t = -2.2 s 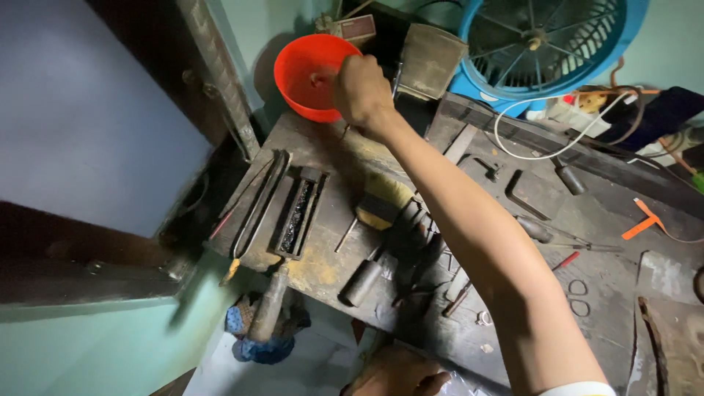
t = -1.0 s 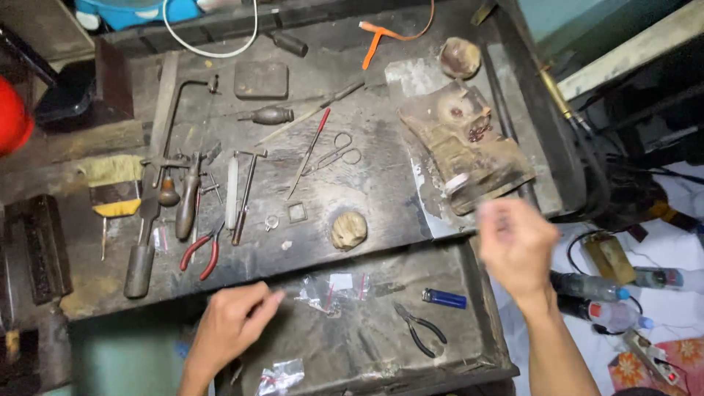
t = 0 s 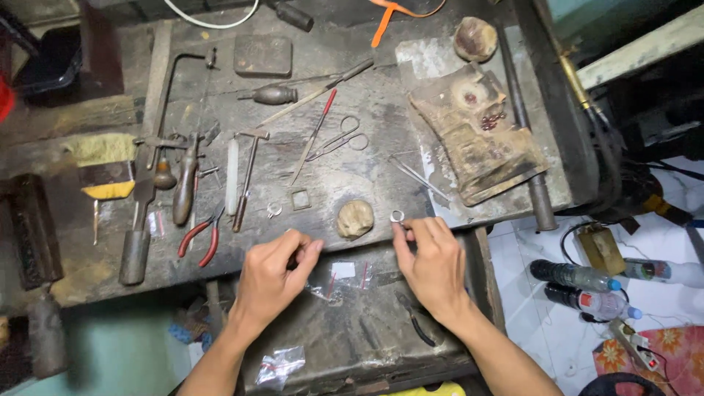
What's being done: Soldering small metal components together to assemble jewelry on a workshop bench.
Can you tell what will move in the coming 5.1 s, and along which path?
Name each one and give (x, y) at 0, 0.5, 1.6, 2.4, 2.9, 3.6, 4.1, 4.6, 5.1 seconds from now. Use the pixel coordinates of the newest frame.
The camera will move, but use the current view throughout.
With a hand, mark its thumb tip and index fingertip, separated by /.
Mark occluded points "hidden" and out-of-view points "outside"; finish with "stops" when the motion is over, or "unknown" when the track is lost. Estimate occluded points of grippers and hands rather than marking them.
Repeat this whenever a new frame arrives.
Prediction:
red-handled pliers: (204, 234) (204, 234) (204, 234) (351, 294) (364, 284) (340, 293) (343, 287) (345, 285) (348, 284)
small silver ring: (397, 217) (320, 240) (317, 243) (317, 243) (315, 247) (319, 245) stops
left hand: (318, 246)/(306, 256) (293, 223)/(292, 226) (274, 231)/(269, 207) (329, 293)/(334, 281) (321, 263)/(323, 234) (318, 254)/(322, 226) (315, 254)/(319, 251) (318, 252)/(326, 251) (319, 251)/(325, 253)
right hand: (395, 230)/(405, 233) (324, 256)/(332, 247) (405, 308)/(404, 306) (351, 311)/(341, 279) (347, 280)/(353, 292) (339, 280)/(324, 292) (340, 272)/(323, 287) (339, 270)/(325, 285) (339, 267)/(334, 287)

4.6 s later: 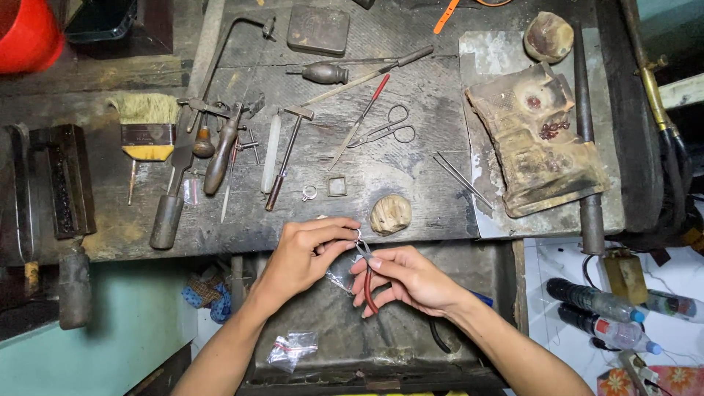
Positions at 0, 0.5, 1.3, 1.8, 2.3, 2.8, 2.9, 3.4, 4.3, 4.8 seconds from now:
right hand: (368, 262)/(351, 275) (367, 259)/(360, 279) (375, 266)/(364, 279) (372, 263)/(356, 274) (370, 261)/(355, 276) (370, 260)/(362, 280) stops

